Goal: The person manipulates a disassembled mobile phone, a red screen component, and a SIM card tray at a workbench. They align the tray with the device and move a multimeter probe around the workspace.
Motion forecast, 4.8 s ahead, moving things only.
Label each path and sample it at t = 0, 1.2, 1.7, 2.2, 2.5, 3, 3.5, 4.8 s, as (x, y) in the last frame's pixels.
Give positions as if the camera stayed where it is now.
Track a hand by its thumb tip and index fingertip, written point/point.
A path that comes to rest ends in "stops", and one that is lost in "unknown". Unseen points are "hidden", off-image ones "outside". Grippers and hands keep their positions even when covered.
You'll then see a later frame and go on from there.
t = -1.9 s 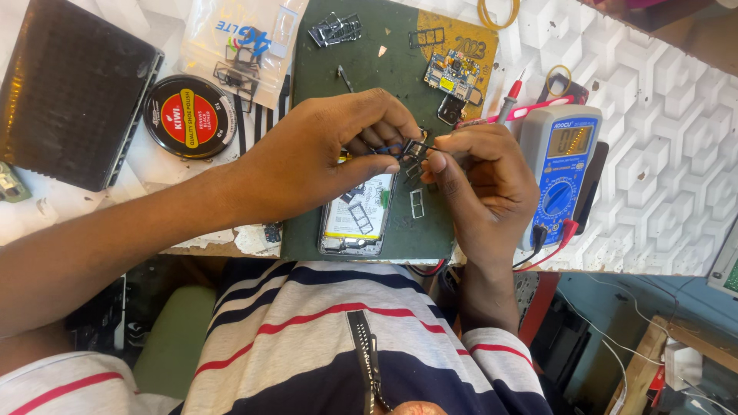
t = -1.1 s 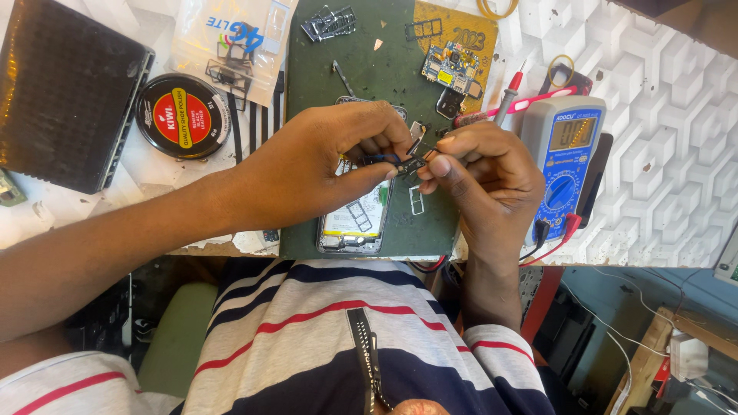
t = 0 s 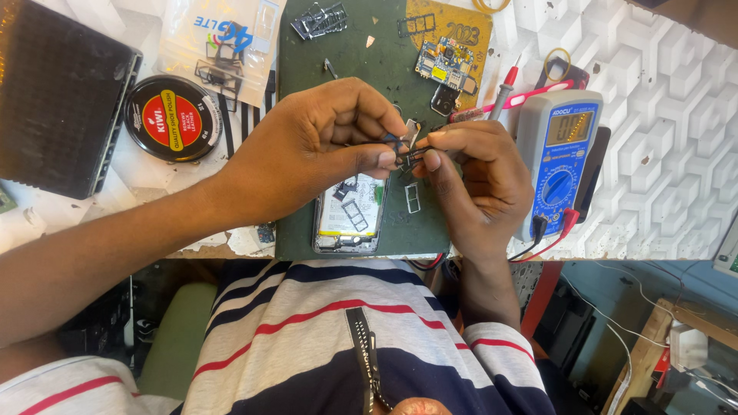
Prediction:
bunch of dark SIM card trays: (400, 149) (397, 135) (398, 140) (405, 143) (406, 141) (403, 122) (398, 142) (410, 142)
left hand: (387, 157)/(396, 131) (385, 138)/(386, 110) (388, 143)/(389, 114) (391, 152)/(398, 122) (393, 153)/(398, 122) (387, 137)/(395, 107) (370, 145)/(406, 124) (387, 148)/(409, 124)
right hand: (431, 156)/(437, 144) (426, 157)/(456, 145) (412, 168)/(431, 161) (415, 165)/(434, 157) (416, 163)/(430, 145) (426, 159)/(437, 146) (411, 174)/(421, 155) (417, 157)/(439, 138)

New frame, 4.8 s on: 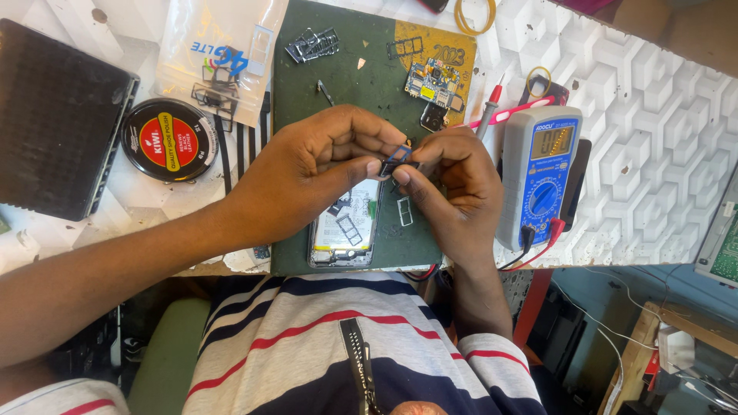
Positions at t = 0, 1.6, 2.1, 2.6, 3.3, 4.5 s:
bunch of dark SIM card trays: (394, 160) (338, 131) hidden hidden hidden (304, 118)
red smartphone with black screen: hidden hidden (502, 174) (370, 120) (394, 135) (395, 135)
left hand: (372, 167)/(393, 143) (317, 129)/(341, 111) (329, 150)/(352, 120) (341, 161)/(354, 58) (379, 206)/(367, 51) (354, 196)/(385, 120)

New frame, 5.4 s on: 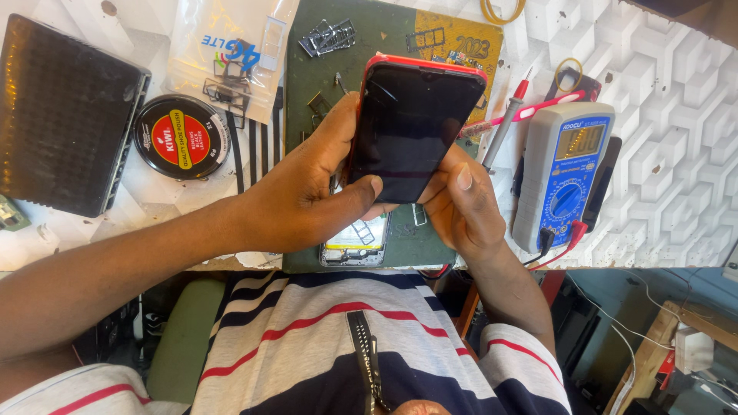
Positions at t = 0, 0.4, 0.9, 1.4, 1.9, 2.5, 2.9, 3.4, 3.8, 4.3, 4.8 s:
left hand: (371, 188)/(399, 108) (379, 187)/(400, 104) (384, 182)/(400, 105) (381, 180)/(396, 97) (382, 182)/(398, 99) (381, 182)/(399, 102) (381, 181)/(399, 108) (355, 182)/(404, 104) (364, 186)/(398, 124) stops
right hand: (468, 174)/(405, 139) (467, 178)/(407, 135) (465, 176)/(405, 139) (462, 178)/(401, 144) (464, 177)/(401, 137) (465, 175)/(401, 135) (466, 175)/(401, 138) (466, 173)/(403, 138) (423, 187)/(402, 151) (417, 183)/(399, 152) (415, 182)/(398, 153)

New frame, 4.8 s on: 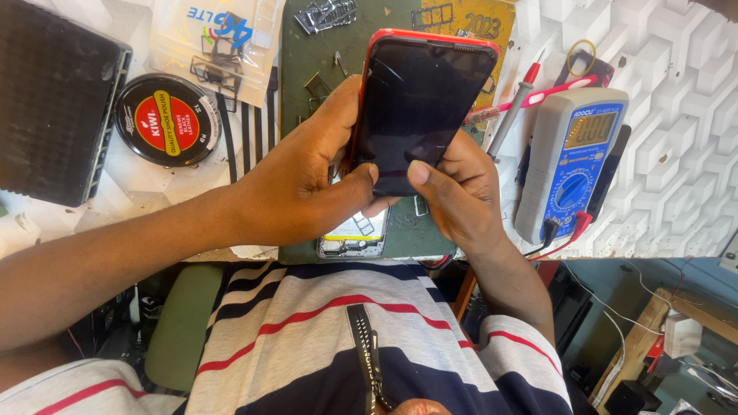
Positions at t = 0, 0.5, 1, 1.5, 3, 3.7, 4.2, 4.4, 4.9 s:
red smartphone with black screen: (417, 113) (420, 114) (420, 117) (417, 111) (380, 129) stops
left hand: (369, 178)/(406, 105) (365, 180)/(407, 111) (381, 179)/(403, 117) (368, 174)/(401, 104) (351, 145)/(356, 60) (343, 149)/(360, 62) (321, 147)/(362, 63) stops
right hand: (420, 173)/(402, 142) (428, 172)/(406, 140) (440, 165)/(408, 142) (428, 189)/(395, 129) (408, 219)/(367, 134) (404, 214)/(367, 136) stops

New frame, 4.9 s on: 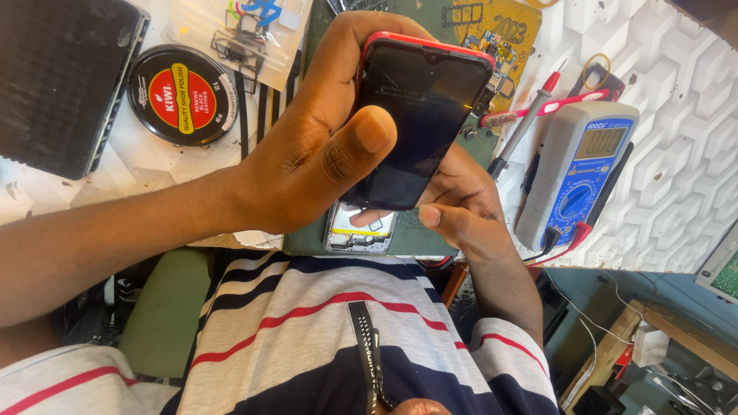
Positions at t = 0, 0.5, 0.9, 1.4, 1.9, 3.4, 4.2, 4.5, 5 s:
red smartphone with black screen: (415, 120) (417, 118) (435, 111) (440, 109) (445, 110) outside outside outside outside
left hand: (369, 134)/(404, 50) (379, 140)/(409, 48) (393, 165)/(422, 54) (385, 170)/(432, 80) (383, 171)/(435, 90) (380, 128)/(452, 97) (403, 160)/(461, 127) (419, 147)/(465, 124) (426, 150)/(465, 131)
right hand: (428, 212)/(388, 131) (430, 213)/(392, 130) (447, 202)/(407, 131) (454, 196)/(421, 121) (447, 196)/(420, 129) outside outside outside outside

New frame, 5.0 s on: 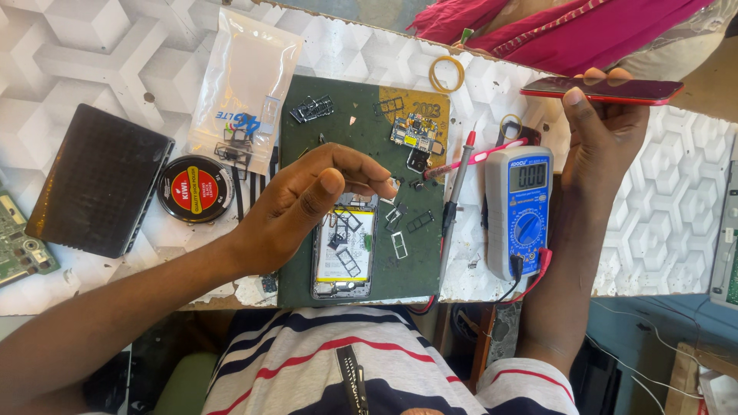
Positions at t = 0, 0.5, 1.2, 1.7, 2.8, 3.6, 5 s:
bunch of dark SIM card trays: hidden hidden hidden hidden (308, 213) hidden (342, 177)
red smartphone with black screen: (601, 90) (602, 84) (617, 80) hidden (525, 98) (525, 98) hidden
left hand: (327, 184)/(377, 181) (327, 183)/(376, 180) (331, 191)/(377, 186) (330, 198)/(374, 190) (277, 261)/(277, 244) (308, 216)/(302, 202) (324, 194)/(327, 197)
right hand: (572, 93)/(615, 70) (571, 92)/(618, 69) (591, 84)/(634, 64) (643, 94)/(695, 65) (450, 315)/(446, 294) (471, 294)/(477, 276) (371, 187)/(377, 185)

